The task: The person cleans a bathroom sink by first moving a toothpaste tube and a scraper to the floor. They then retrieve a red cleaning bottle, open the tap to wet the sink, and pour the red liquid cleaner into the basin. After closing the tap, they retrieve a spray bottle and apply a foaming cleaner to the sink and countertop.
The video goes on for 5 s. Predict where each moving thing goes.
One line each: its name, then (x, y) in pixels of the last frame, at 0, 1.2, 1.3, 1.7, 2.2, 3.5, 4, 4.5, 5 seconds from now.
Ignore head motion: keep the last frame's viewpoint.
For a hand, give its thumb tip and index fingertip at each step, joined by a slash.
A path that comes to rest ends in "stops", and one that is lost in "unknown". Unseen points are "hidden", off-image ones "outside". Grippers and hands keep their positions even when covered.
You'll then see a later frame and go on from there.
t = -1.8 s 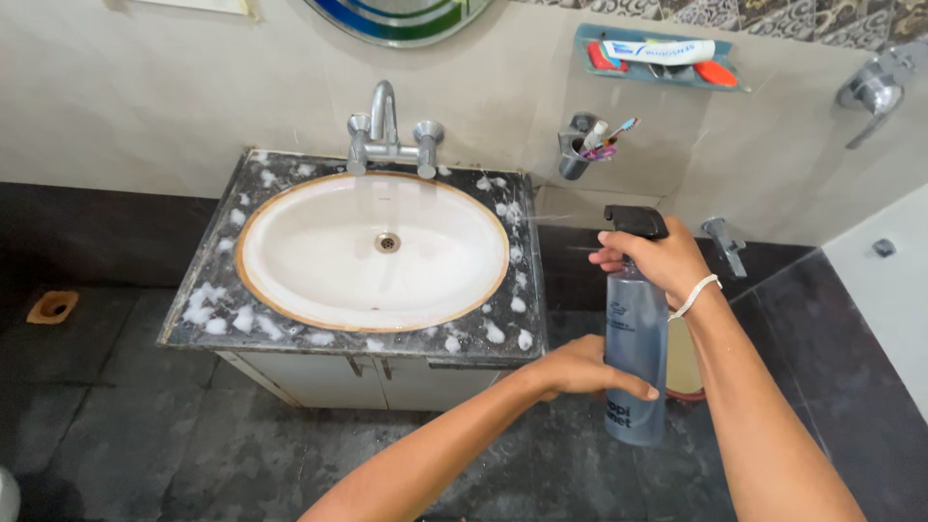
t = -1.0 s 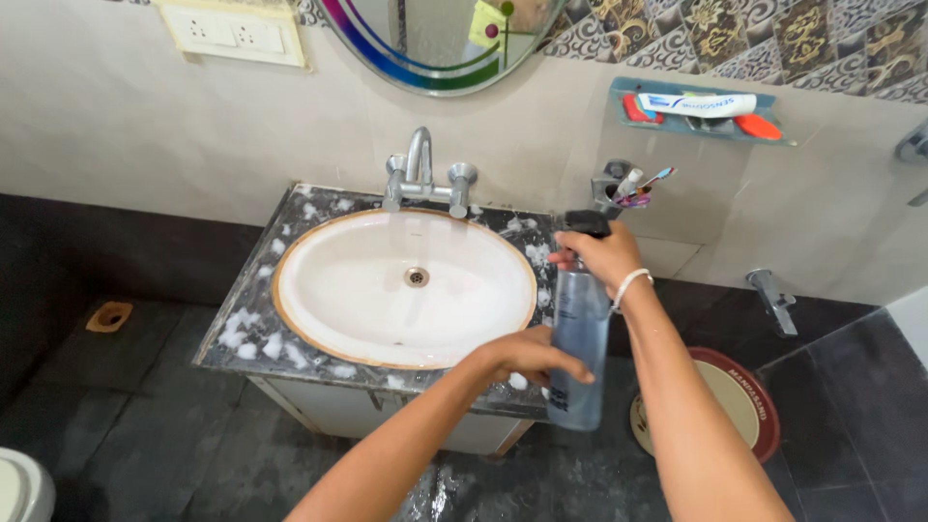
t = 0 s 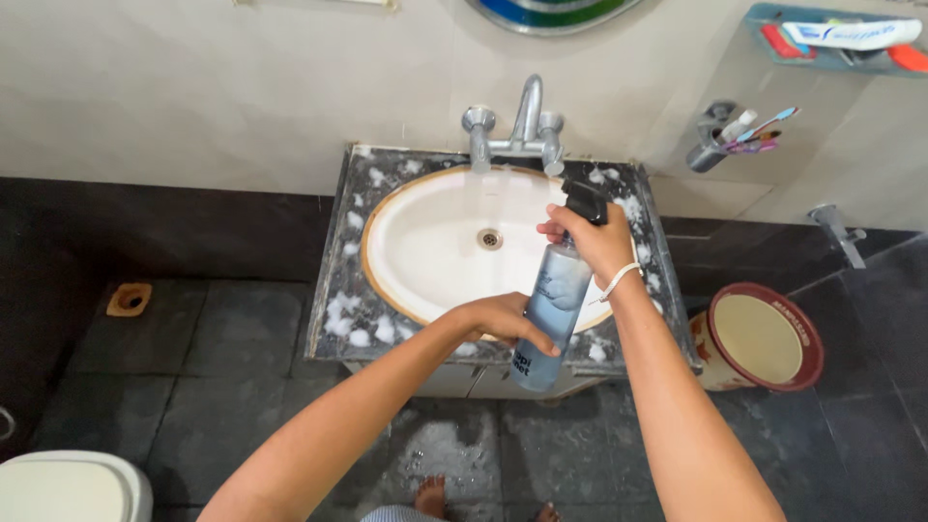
translucent spray bottle with black trigger: (558, 293) (640, 395) (645, 393) (644, 415) (634, 450) (595, 405) (578, 382) (536, 355) (622, 396)
left hand: (554, 355)/(557, 333) (648, 469)/(621, 391) (655, 472)/(631, 391) (645, 485)/(627, 400) (611, 507)/(616, 437) (575, 460)/(583, 403) (564, 433)/(574, 386) (550, 411)/(543, 369) (605, 453)/(616, 398)
right hand: (555, 210)/(555, 215) (629, 321)/(635, 313) (629, 327)/(637, 313) (635, 363)/(647, 341) (659, 399)/(665, 388) (606, 349)/(620, 343) (595, 323)/(600, 321) (522, 305)/(524, 295) (631, 340)/(642, 326)

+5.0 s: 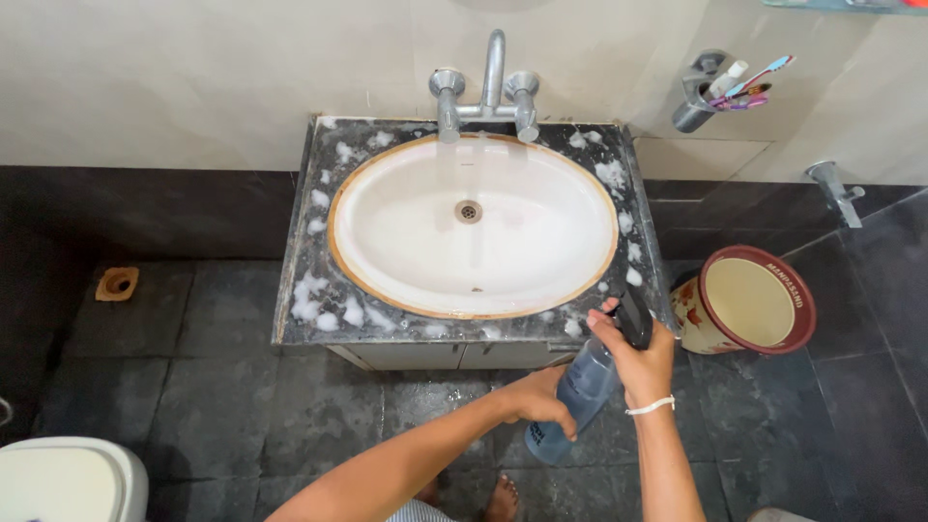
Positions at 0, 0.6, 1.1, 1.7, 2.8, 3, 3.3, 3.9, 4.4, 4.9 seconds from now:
translucent spray bottle with black trigger: (589, 377) (498, 344) (595, 385) (558, 377) (518, 327) (527, 301) (538, 272) (462, 239) (409, 251) (392, 307)
left hand: (572, 435)/(586, 377) (534, 387)/(519, 351) (594, 443)/(599, 396) (588, 427)/(576, 381) (546, 376)/(530, 333) (534, 359)/(526, 313) (535, 328)/(544, 298) (468, 278)/(471, 258) (421, 289)/(428, 264) (410, 350)/(411, 317)
right hand: (596, 321)/(608, 306) (455, 286)/(461, 284) (586, 306)/(591, 305) (515, 302)/(521, 303) (476, 265)/(480, 266) (506, 232)/(510, 234) (536, 208)/(538, 211) (450, 177)/(448, 181) (381, 189)/(383, 194) (356, 240)/(359, 245)

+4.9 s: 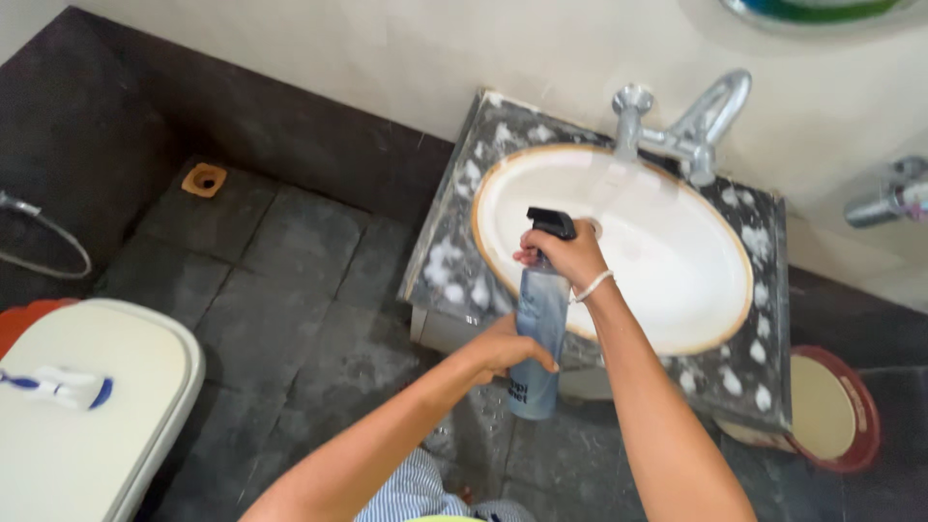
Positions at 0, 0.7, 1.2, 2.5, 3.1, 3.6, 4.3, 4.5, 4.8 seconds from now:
translucent spray bottle with black trigger: (541, 315) (558, 395) (567, 403) (681, 514) (691, 517) outside (775, 494) (778, 470) (776, 420)
left hand: (552, 365)/(548, 329) (564, 457)/(561, 407) (577, 463)/(572, 420) outside outside outside outside/(764, 505) outside/(761, 486) (765, 469)/(764, 440)
right hand: (528, 237)/(528, 243) (553, 310)/(549, 310) (554, 315)/(549, 320) (681, 414)/(676, 417) (690, 419)/(686, 417) (766, 437)/(757, 433) (805, 407)/(800, 407) (809, 386)/(805, 387) (805, 343)/(801, 346)

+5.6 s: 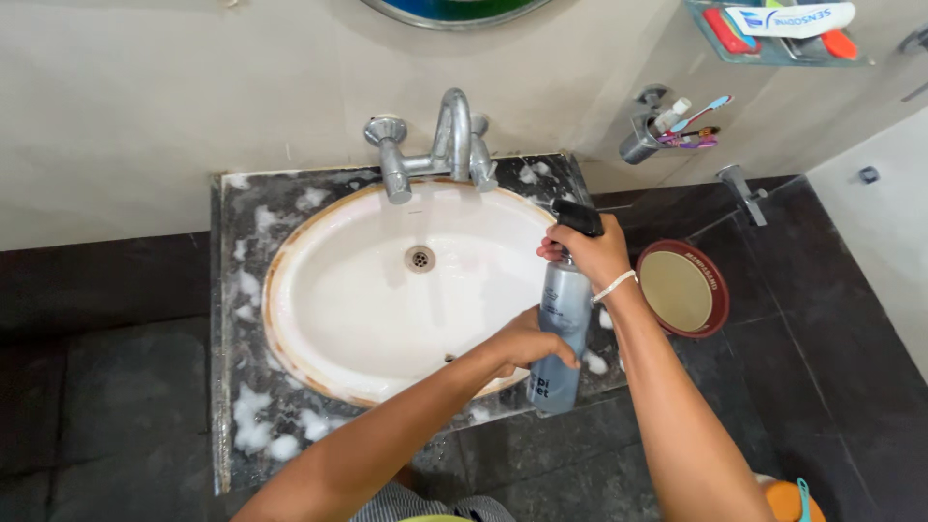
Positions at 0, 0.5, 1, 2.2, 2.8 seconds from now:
translucent spray bottle with black trigger: (564, 312) (521, 301) (505, 309) (448, 319) (475, 313)
left hand: (572, 361)/(566, 321) (530, 355)/(526, 314) (520, 362)/(514, 319) (473, 374)/(462, 329) (499, 371)/(493, 327)
right hand: (551, 227)/(550, 230) (509, 220)/(506, 223) (480, 226)/(479, 231) (399, 243)/(405, 250) (426, 234)/(436, 241)

